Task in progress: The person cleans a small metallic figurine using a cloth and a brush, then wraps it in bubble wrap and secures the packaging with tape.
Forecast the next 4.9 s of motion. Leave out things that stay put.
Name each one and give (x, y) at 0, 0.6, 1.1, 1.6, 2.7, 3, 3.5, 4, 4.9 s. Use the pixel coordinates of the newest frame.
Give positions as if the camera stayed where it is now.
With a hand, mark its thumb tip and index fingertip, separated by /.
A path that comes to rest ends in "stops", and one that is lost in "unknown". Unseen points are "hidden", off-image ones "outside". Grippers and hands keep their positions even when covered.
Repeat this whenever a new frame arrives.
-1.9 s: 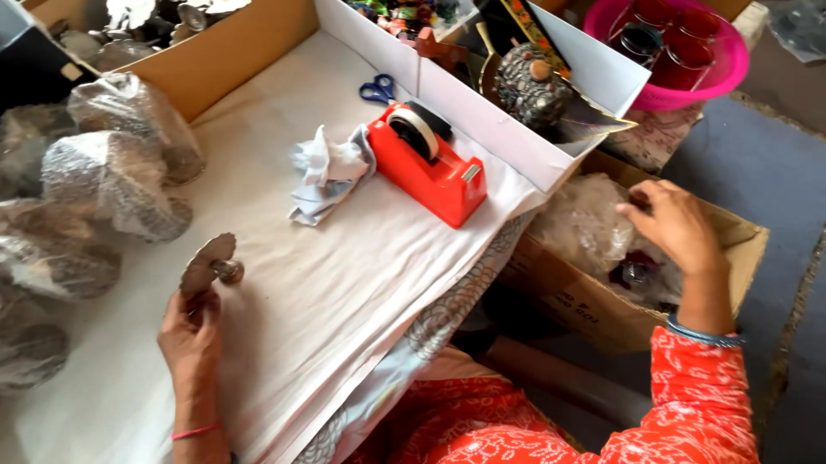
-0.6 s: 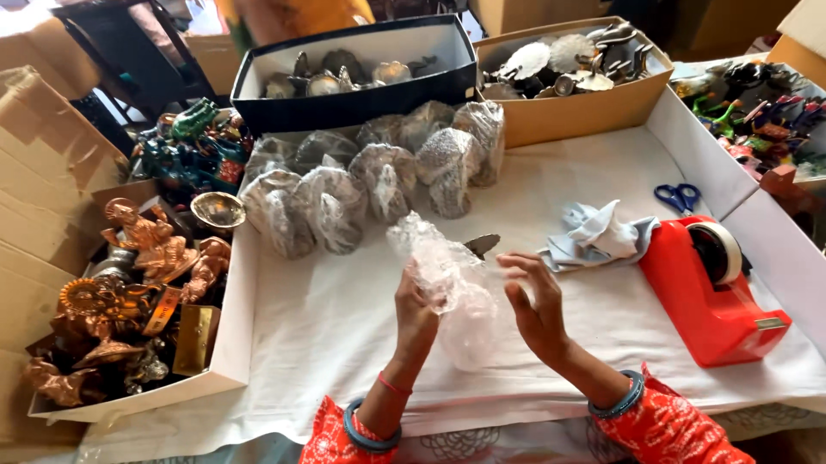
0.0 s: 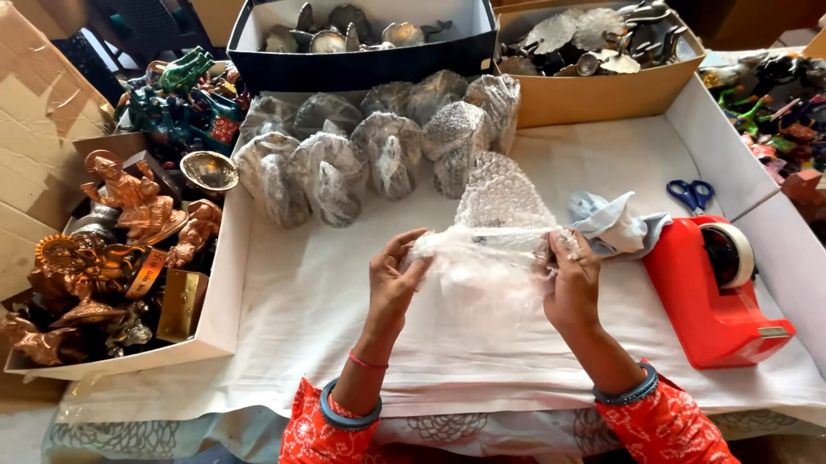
small metallic figurine with fan-shaped back: (481, 231) (481, 231) (481, 231) (481, 231) (481, 231) (490, 232) (574, 197) (477, 242) (451, 277)
clear bubble wrap sheet: (493, 245) (477, 249) (517, 229) (424, 253) (408, 282) (417, 275) (451, 240) (423, 278) (430, 295)
left hand: (430, 254)/(428, 233) (462, 277)/(455, 276) (520, 407)/(522, 382) (405, 269)/(397, 236) (477, 294)/(455, 231) (479, 308)/(466, 240) (521, 308)/(521, 251) (472, 349)/(492, 314) (438, 294)/(415, 289)
right hand: (555, 235)/(551, 240) (543, 249)/(533, 238) (603, 221)/(583, 216) (450, 383)/(428, 336) (506, 246)/(513, 247) (492, 231)/(488, 215) (587, 208)/(584, 195) (501, 246)/(497, 246) (482, 284)/(470, 267)

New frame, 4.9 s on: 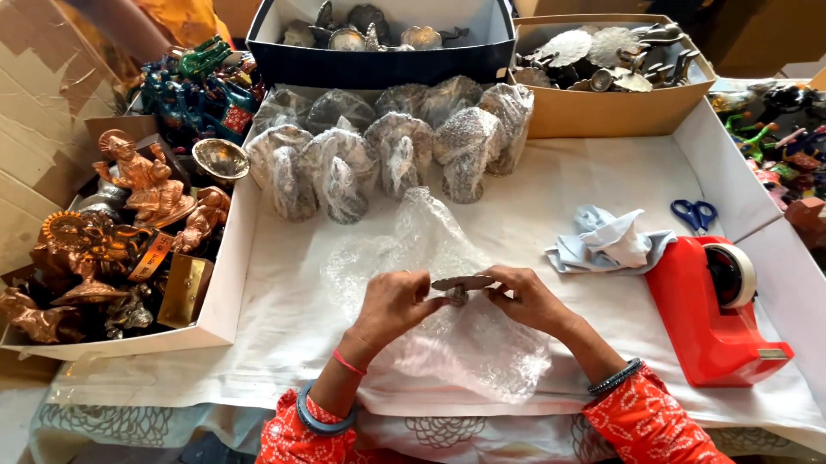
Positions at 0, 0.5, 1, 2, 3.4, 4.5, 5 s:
small metallic figurine with fan-shaped back: (461, 286) (482, 278) (507, 250) (502, 260) (487, 254) (498, 250) (503, 257)
clear bubble wrap sheet: (436, 303) (458, 311) (471, 297) (471, 297) (456, 282) (471, 236) (469, 227)
left hand: (443, 303)/(421, 296) (461, 281)/(465, 275) (487, 256)/(485, 254) (484, 263)/(478, 260) (482, 260)/(478, 258) (430, 234)/(454, 232) (415, 199)/(417, 188)
right hand: (487, 296)/(476, 278) (515, 247)/(513, 244) (547, 249)/(546, 201) (542, 250)/(534, 214) (496, 288)/(486, 258) (537, 224)/(543, 233) (523, 234)/(525, 232)

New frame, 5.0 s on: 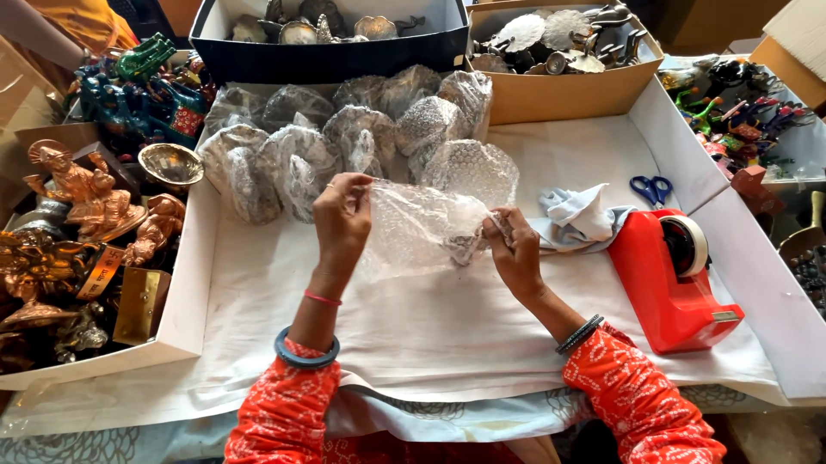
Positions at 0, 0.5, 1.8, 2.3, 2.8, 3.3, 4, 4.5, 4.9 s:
clear bubble wrap sheet: (432, 217) (429, 209) (441, 212) (447, 207) (477, 210) (477, 210) (481, 211) (471, 207) (473, 211)
left hand: (375, 193)/(375, 181) (467, 263)/(463, 222) (385, 222)/(385, 213) (416, 259)/(408, 226) (458, 239)/(452, 196) (459, 247)/(464, 213) (462, 250)/(475, 228) (459, 248)/(474, 229) (462, 254)/(480, 241)
right hand: (486, 220)/(488, 217) (490, 218)/(493, 211) (468, 238)/(468, 228) (463, 241)/(462, 233) (465, 245)/(463, 235) (538, 220)/(535, 195) (522, 220)/(512, 214) (501, 231)/(507, 211) (500, 228)/(492, 229)

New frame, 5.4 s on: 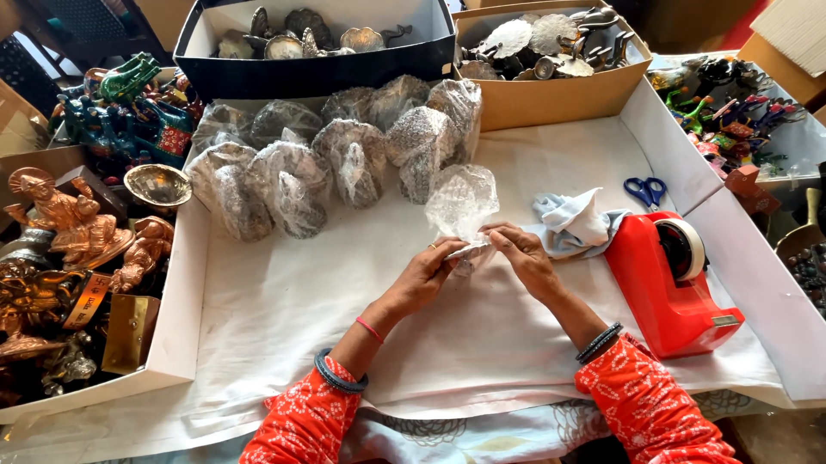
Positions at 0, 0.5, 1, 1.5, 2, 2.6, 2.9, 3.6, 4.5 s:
small metallic figurine with fan-shaped back: (469, 254) (480, 256) (492, 275) (494, 281) (481, 263) (473, 264) (468, 262) (487, 275) (472, 274)
clear bubble wrap sheet: (463, 215) (468, 217) (486, 222) (484, 228) (484, 231) (496, 233) (491, 234) (491, 245) (464, 254)
left hand: (458, 262)/(470, 249) (459, 264)/(477, 244) (475, 286)/(499, 274) (476, 294)/(501, 281) (466, 274)/(479, 256) (461, 264)/(463, 255) (462, 261)/(454, 233) (473, 282)/(479, 268) (475, 282)/(468, 268)
right hand: (494, 235)/(482, 235) (510, 227)/(491, 238) (523, 194)/(487, 197) (522, 188)/(469, 200) (472, 255)/(467, 234) (495, 219)/(485, 221) (489, 222)/(476, 225) (474, 247)/(496, 236) (470, 264)/(469, 247)

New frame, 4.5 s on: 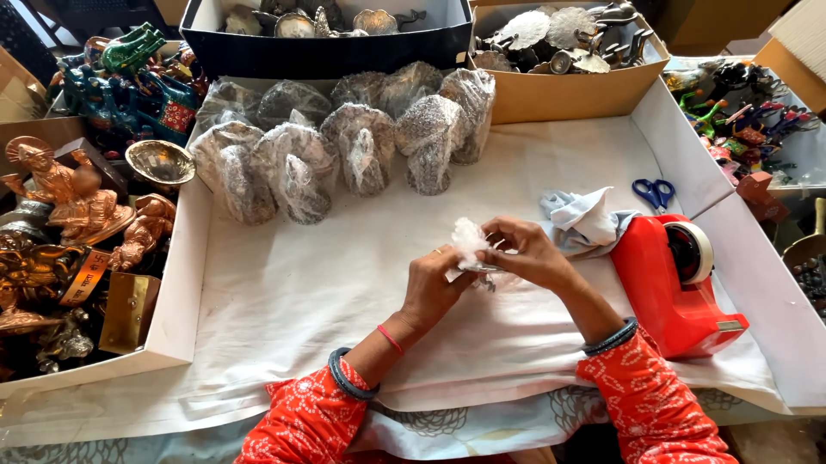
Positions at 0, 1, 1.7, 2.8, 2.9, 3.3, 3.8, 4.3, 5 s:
small metallic figurine with fan-shaped back: (479, 268) (470, 257) (489, 255) (497, 259) (492, 257) (483, 249) (489, 244) (450, 244) (459, 255)
clear bubble wrap sheet: (472, 247) (472, 257) (484, 259) (495, 260) (490, 258) (483, 251) (487, 244) (452, 226) (461, 257)
left hand: (481, 276)/(476, 262) (466, 261)/(463, 248) (454, 242)/(459, 267) (491, 278)/(474, 265) (486, 273)/(483, 265) (468, 258)/(460, 259) (469, 247)/(449, 233) (449, 244)/(455, 241) (460, 259)/(458, 261)
right hand: (478, 257)/(477, 240) (496, 243)/(480, 228) (512, 221)/(494, 236) (518, 224)/(513, 245) (519, 222)/(508, 242) (499, 231)/(490, 244) (493, 234)/(506, 240) (459, 278)/(461, 248) (468, 255)/(474, 244)

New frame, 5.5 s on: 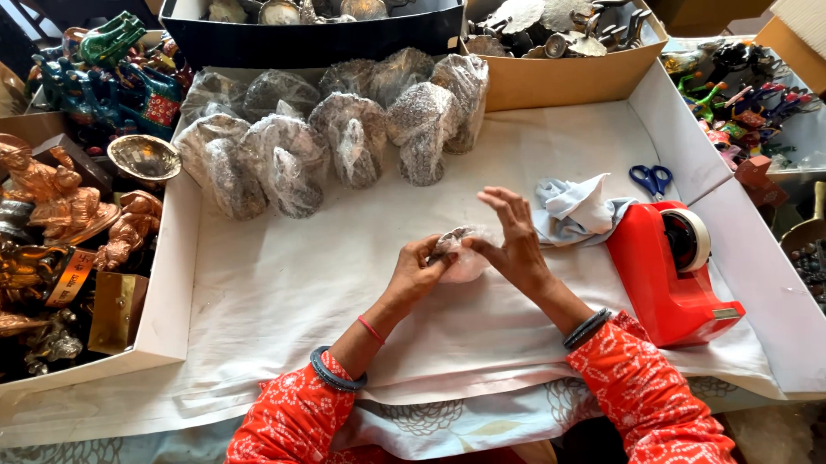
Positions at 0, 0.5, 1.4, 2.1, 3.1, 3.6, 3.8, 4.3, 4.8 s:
small metallic figurine with fan-shaped back: (458, 250) (452, 251) (441, 244) (446, 241) (456, 249) (463, 240) (462, 239) (452, 246) (454, 246)
clear bubble wrap sheet: (463, 254) (457, 257) (448, 248) (449, 244) (456, 253) (463, 245) (463, 244) (456, 251) (458, 250)
left hand: (455, 255)/(457, 250) (459, 253)/(460, 241) (447, 242)/(447, 235) (448, 243)/(449, 234) (438, 232)/(446, 237) (454, 245)/(444, 227) (454, 246)/(444, 228) (451, 235)/(425, 221) (459, 252)/(453, 233)
right hand: (460, 234)/(476, 198) (470, 236)/(484, 247) (463, 240)/(474, 222) (464, 240)/(470, 230) (471, 239)/(472, 252) stops

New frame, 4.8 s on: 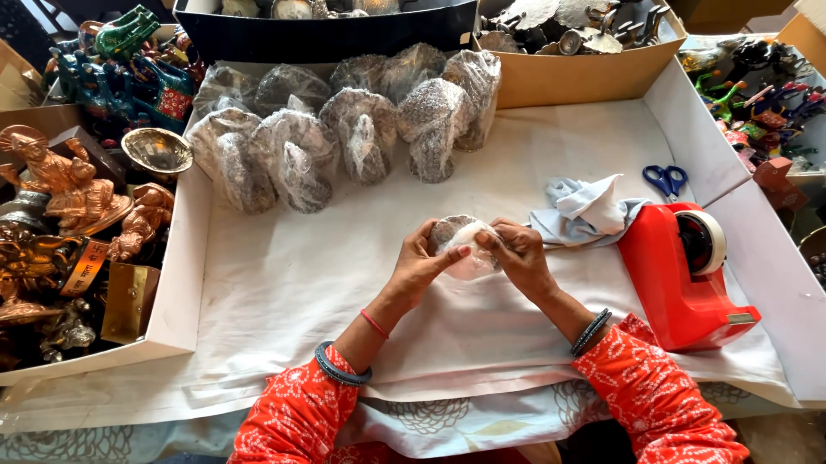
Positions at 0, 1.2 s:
right hand: (481, 236)/(479, 246) (497, 212)/(498, 235)

